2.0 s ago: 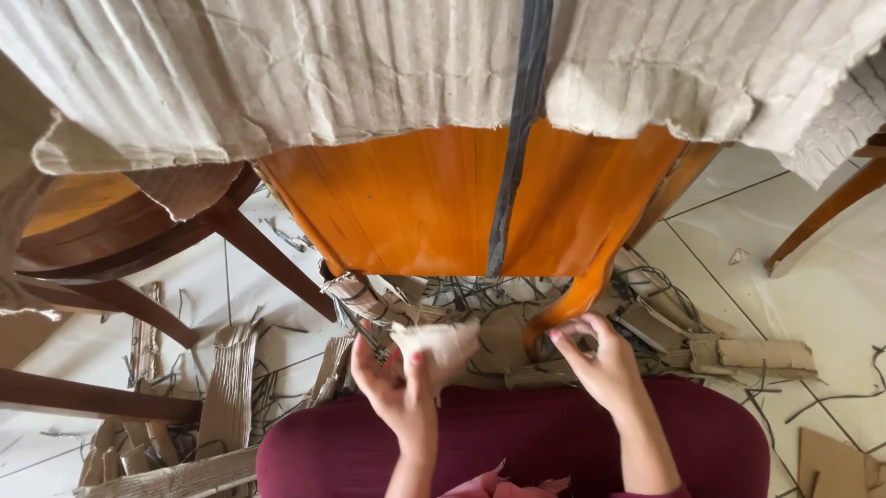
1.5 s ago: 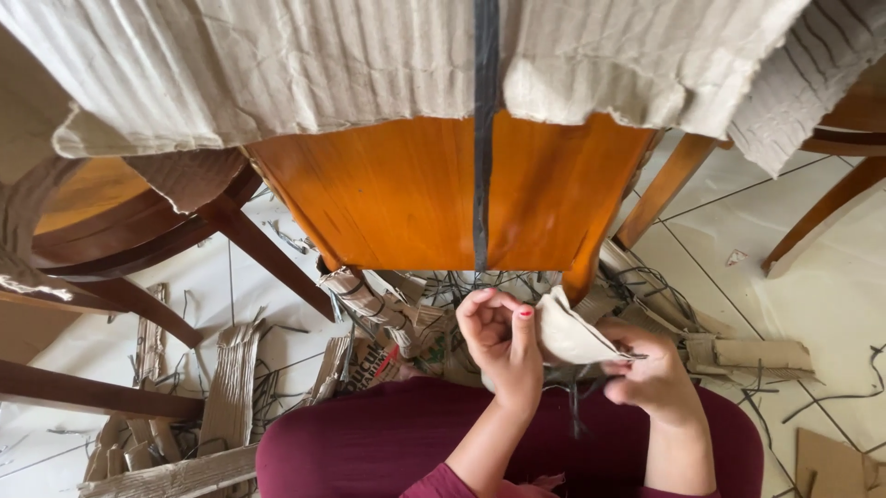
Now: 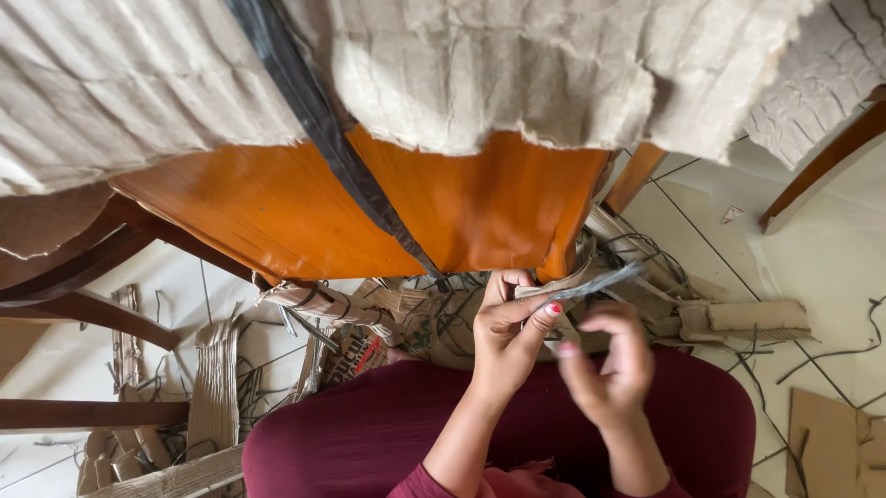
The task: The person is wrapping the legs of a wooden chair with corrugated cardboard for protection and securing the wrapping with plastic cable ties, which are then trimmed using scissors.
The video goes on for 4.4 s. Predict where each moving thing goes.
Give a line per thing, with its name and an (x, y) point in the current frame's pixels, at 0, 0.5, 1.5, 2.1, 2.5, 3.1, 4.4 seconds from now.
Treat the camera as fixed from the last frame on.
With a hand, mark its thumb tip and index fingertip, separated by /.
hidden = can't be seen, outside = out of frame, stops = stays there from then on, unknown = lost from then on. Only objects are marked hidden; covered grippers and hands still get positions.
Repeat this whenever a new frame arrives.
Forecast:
small corrugated cardboard piece: (565, 282) (554, 285) (546, 282) (544, 289) (542, 286) (534, 288) (534, 284)
left hand: (556, 305)/(561, 294) (560, 310)/(564, 284) (529, 273)/(520, 265) (535, 265)/(534, 242) (516, 260)/(500, 297) (521, 271)/(491, 320) (562, 314)/(586, 297)
right hand: (570, 339)/(584, 328) (537, 337)/(553, 313) (568, 281)/(570, 258) (537, 282)/(550, 270) (526, 274)/(558, 249) (542, 293)/(553, 280) (600, 327)/(580, 321)

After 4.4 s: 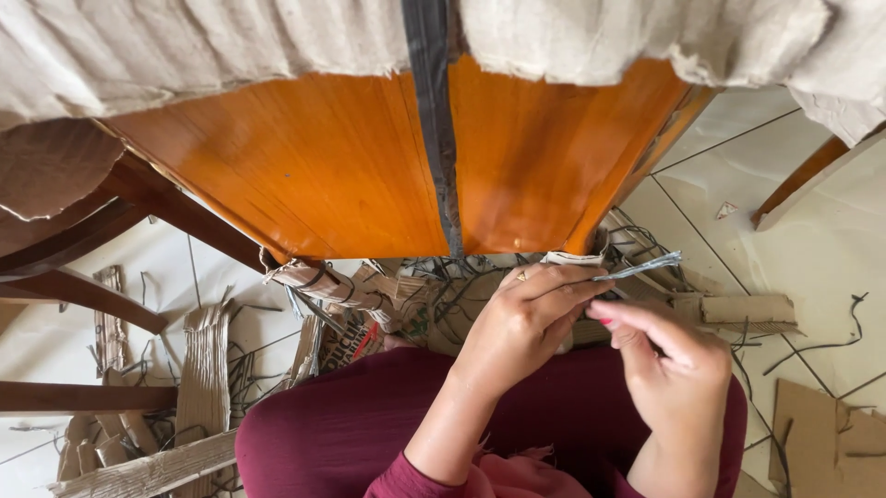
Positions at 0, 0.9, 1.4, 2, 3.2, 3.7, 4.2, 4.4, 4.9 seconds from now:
gray plastic tie: (630, 271) (575, 333) (580, 294) (574, 292) (577, 288) (594, 273) (615, 281) (549, 298) (579, 261)
left hand: (582, 300)/(609, 283) (582, 291)/(601, 298) (566, 318)/(578, 324) (527, 291)/(542, 297) (572, 297)/(557, 282) (579, 280)/(569, 269) (579, 271)/(582, 271) (584, 285)/(583, 285) (578, 281)/(580, 282)
right hand: (620, 314)/(600, 308) (579, 283)/(578, 289) (610, 307)/(593, 283) (634, 286)/(611, 303) (604, 268)/(588, 274) (621, 271)/(603, 282) (558, 317)/(544, 316) (577, 301)/(555, 292) (591, 283)/(590, 285)

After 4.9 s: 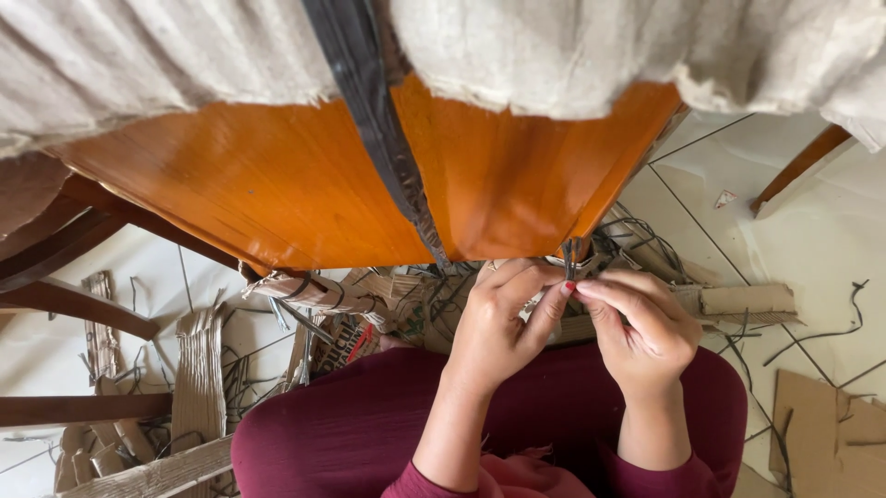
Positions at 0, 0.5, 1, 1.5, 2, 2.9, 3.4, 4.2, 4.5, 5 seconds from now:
gray plastic tie: (570, 263) (545, 263) (577, 268) (562, 275) (564, 282) (595, 285) (583, 287) stops
gray plastic tie: hidden hidden hidden hidden hidden hidden (599, 288) (617, 340) (595, 417) (573, 373)
left hand: (570, 284)/(572, 285) (557, 288)/(548, 281) (555, 285)/(537, 310) (573, 292)/(524, 259) (563, 301)/(507, 307) (481, 300)/(468, 296) (551, 387)/(554, 369) (616, 363)/(621, 357) (581, 355)/(591, 365) (567, 409)/(572, 394)
right hand: (583, 286)/(583, 287) (588, 274)/(572, 283) (587, 275)/(575, 286) (586, 283)/(579, 286) (571, 287)/(570, 290) (640, 278)/(631, 282) (594, 303)/(604, 289) (649, 354)/(620, 333) (598, 361)/(594, 349) (593, 334)/(594, 340)

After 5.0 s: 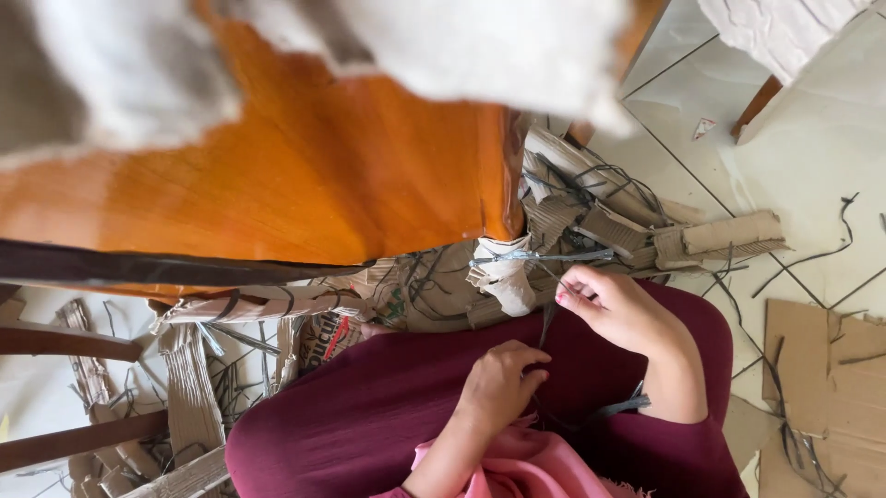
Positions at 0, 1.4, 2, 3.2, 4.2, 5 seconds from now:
small corrugated cardboard piece: (504, 273) (485, 262) stops
gray plastic tie: (545, 339) (502, 270) (499, 270) (467, 316) (474, 294) (487, 274)
left hand: (544, 374)/(549, 359) (484, 267)/(470, 249) (474, 257)/(480, 241) (497, 304)/(502, 305) (483, 290)/(496, 286) (486, 269)/(468, 262)
right hand: (559, 297)/(562, 303) (508, 259)/(507, 235) (527, 250)/(522, 240) (512, 271)/(523, 271) (511, 296)/(512, 294) (495, 288)/(491, 281)

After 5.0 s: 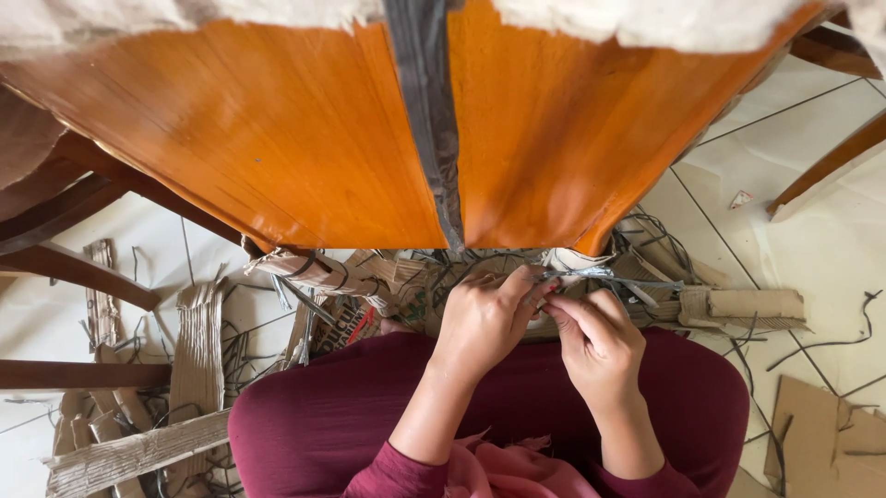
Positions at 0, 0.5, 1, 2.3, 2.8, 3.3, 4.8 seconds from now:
gray plastic tie: (548, 290) (542, 292) (538, 285) (498, 283) (515, 282) (516, 285) (555, 282)
left hand: (550, 285)/(532, 275) (515, 274)/(509, 259) (533, 317)/(540, 317) (464, 277)/(471, 289) (453, 258)/(465, 268) (489, 321)/(474, 307) (530, 285)/(546, 294)
right hand: (554, 305)/(552, 298) (553, 319)/(548, 319) (546, 329)/(540, 323) (543, 360)/(534, 367) (603, 295)/(606, 306) (570, 279)/(579, 288) (525, 342)/(523, 347)

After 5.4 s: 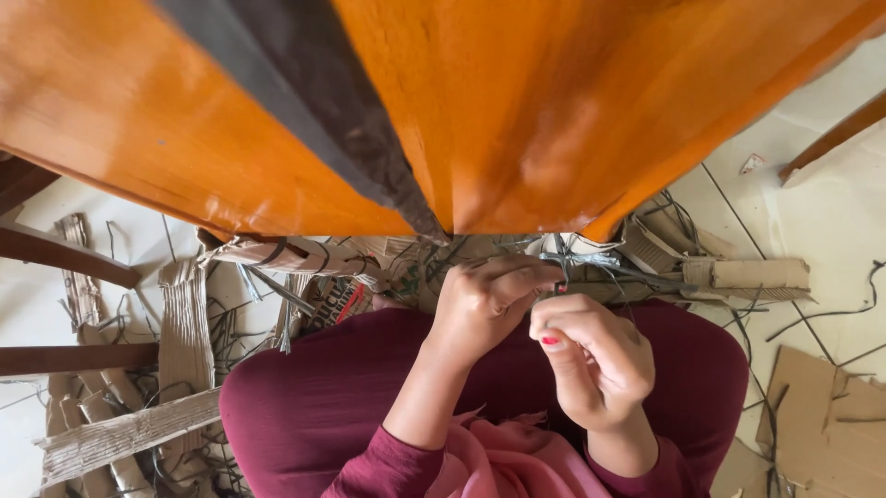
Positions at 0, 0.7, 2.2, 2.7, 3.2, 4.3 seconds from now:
gray plastic tie: (561, 271) (543, 266) (547, 262) (533, 254) (541, 256) (546, 267)
left hand: (543, 277)/(557, 275) (543, 280)/(530, 292) (540, 280)/(537, 278) (540, 277)/(537, 277) (541, 285)/(509, 245) (531, 335)/(517, 317)
right hand: (553, 333)/(549, 334) (554, 287)/(556, 293) (561, 273)/(568, 274) (554, 282)/(550, 282) (554, 285)/(545, 284) (581, 319)/(580, 309)

